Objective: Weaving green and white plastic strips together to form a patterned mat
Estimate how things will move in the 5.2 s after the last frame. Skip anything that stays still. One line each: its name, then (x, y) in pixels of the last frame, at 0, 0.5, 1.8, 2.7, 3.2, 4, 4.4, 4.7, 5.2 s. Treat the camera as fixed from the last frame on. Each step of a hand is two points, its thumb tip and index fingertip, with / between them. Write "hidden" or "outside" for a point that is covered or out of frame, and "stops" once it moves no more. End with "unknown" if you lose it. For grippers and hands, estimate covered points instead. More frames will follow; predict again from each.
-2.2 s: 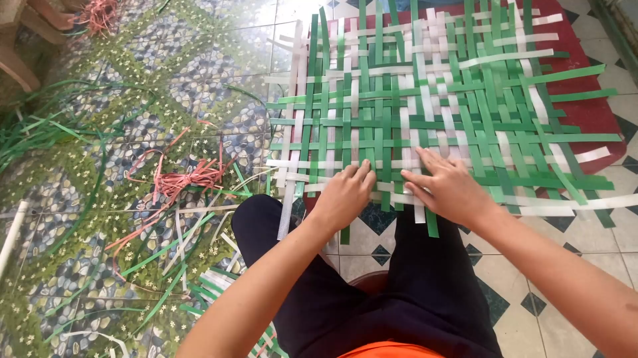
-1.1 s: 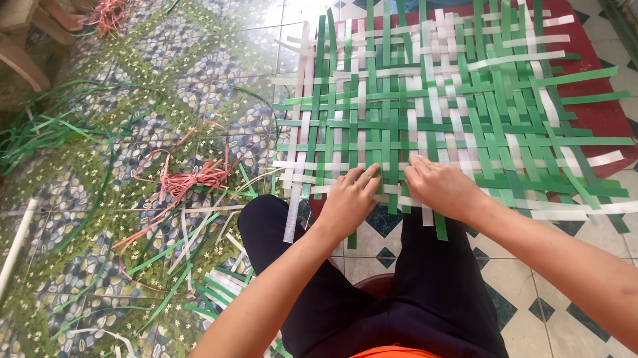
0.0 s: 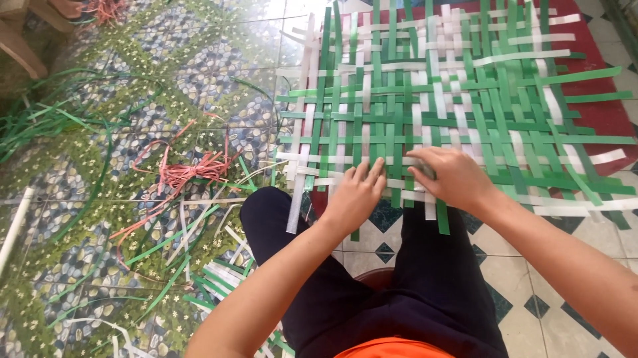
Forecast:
left hand: (378, 189)/(383, 173) (376, 185)/(383, 171) (381, 187)/(384, 171) (386, 170)/(387, 167) (391, 162)/(390, 165) (391, 159)/(391, 163) (389, 162)/(391, 169) (383, 164)/(383, 165) (364, 193)/(374, 186)
right hand: (411, 171)/(407, 156) (412, 174)/(419, 170) (407, 202)/(405, 171) (418, 182)/(412, 166) (422, 179)/(415, 164) (420, 176)/(418, 163) (412, 173)/(417, 163) (412, 180)/(416, 172) (401, 207)/(402, 177)

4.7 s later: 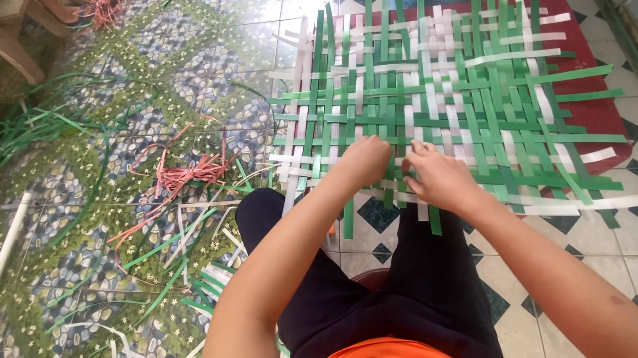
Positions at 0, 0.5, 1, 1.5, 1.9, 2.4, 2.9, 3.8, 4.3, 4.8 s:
left hand: (377, 165)/(377, 166) (355, 194)/(365, 187) (369, 201)/(364, 182) (361, 192)/(366, 179) (363, 188)/(367, 180) (365, 192)/(370, 180) (366, 194)/(371, 180) (364, 195)/(362, 178) (369, 196)/(363, 182) (372, 195)/(363, 181)
right hand: (405, 180)/(409, 172) (393, 208)/(395, 178) (405, 207)/(405, 184) (402, 208)/(396, 180) (406, 204)/(401, 181) (398, 209)/(396, 180) (402, 210)/(401, 180) (407, 203)/(407, 177) (400, 207)/(401, 180) (402, 208)/(399, 175)

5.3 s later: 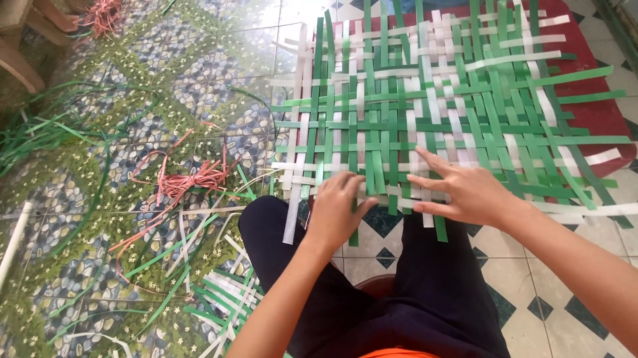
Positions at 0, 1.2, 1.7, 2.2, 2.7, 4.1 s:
left hand: (375, 201)/(364, 180) (359, 191)/(351, 178) (369, 197)/(353, 179) (365, 202)/(353, 179) (364, 201)/(349, 173) (369, 203)/(347, 179)

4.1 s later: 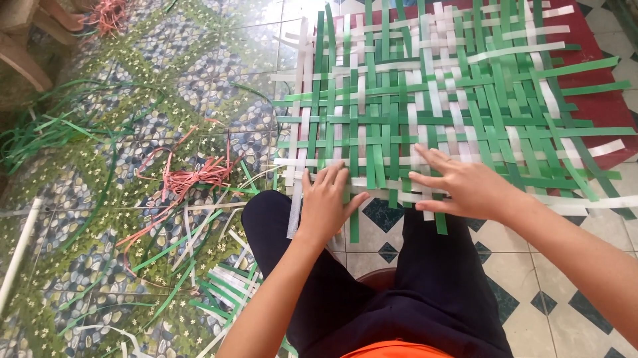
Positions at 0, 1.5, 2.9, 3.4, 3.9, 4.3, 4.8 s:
green and white woven mat: (432, 105) (435, 101) (430, 87) stops
long white plastic strip: (485, 199) (483, 193) (465, 174) stops
left hand: (368, 195)/(347, 172) (343, 207)/(352, 170) (338, 160)/(347, 149) (339, 160)/(349, 152) (345, 157)/(348, 154) (347, 174)/(351, 152) (354, 183)/(352, 150)
right hand: (416, 210)/(413, 179) (415, 205)/(414, 172) (412, 188)/(404, 152) (415, 182)/(403, 154) (409, 178)/(405, 154) (414, 183)/(399, 149) (416, 179)/(399, 158)

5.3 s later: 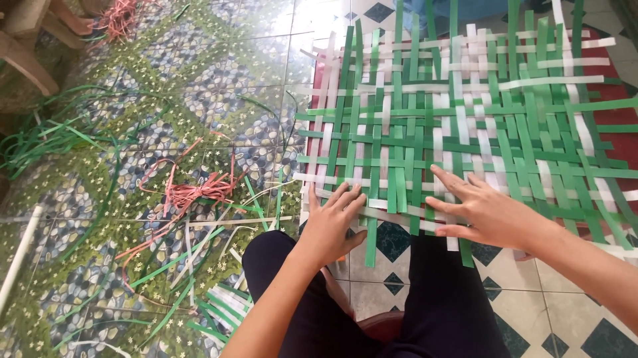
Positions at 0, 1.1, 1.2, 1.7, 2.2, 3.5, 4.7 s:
long white plastic strip: (492, 235) (491, 232) (491, 232) (491, 232) (490, 231) (475, 232) (482, 233)
left hand: (367, 231)/(366, 198) (448, 207)/(444, 172) (437, 200)/(446, 170) (433, 198)/(444, 176) (439, 203)/(445, 176) (561, 223)/(550, 208) (553, 214)/(563, 201)
right hand: (438, 235)/(425, 203) (541, 214)/(534, 178) (538, 214)/(535, 179) (525, 201)/(524, 180) (504, 227)/(525, 203) (581, 233)/(586, 215) outside

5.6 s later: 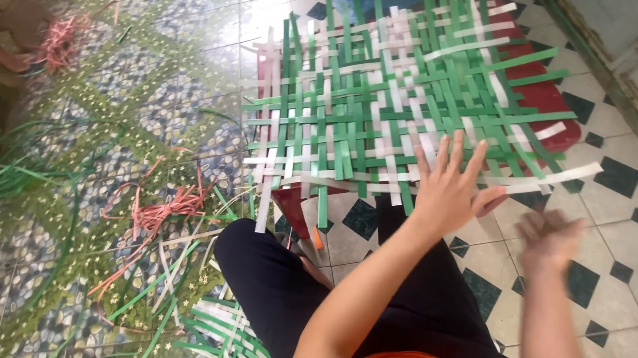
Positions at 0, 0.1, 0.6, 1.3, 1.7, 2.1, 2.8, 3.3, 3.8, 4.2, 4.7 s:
left hand: (503, 191)/(485, 139) (491, 197)/(463, 139) (313, 185)/(270, 163) (332, 177)/(337, 159) (332, 177)/(341, 161) (337, 195)/(349, 165) (349, 187)/(352, 162) stops
right hand: (584, 222)/(550, 209) (535, 220)/(506, 211) (369, 248)/(372, 224) (370, 186)/(363, 188) (367, 176)/(365, 185) (369, 190)/(363, 190) (361, 203)/(361, 194) (445, 186)/(423, 189) (478, 185)/(464, 183) (473, 177)/(465, 177) (473, 184)/(469, 184)

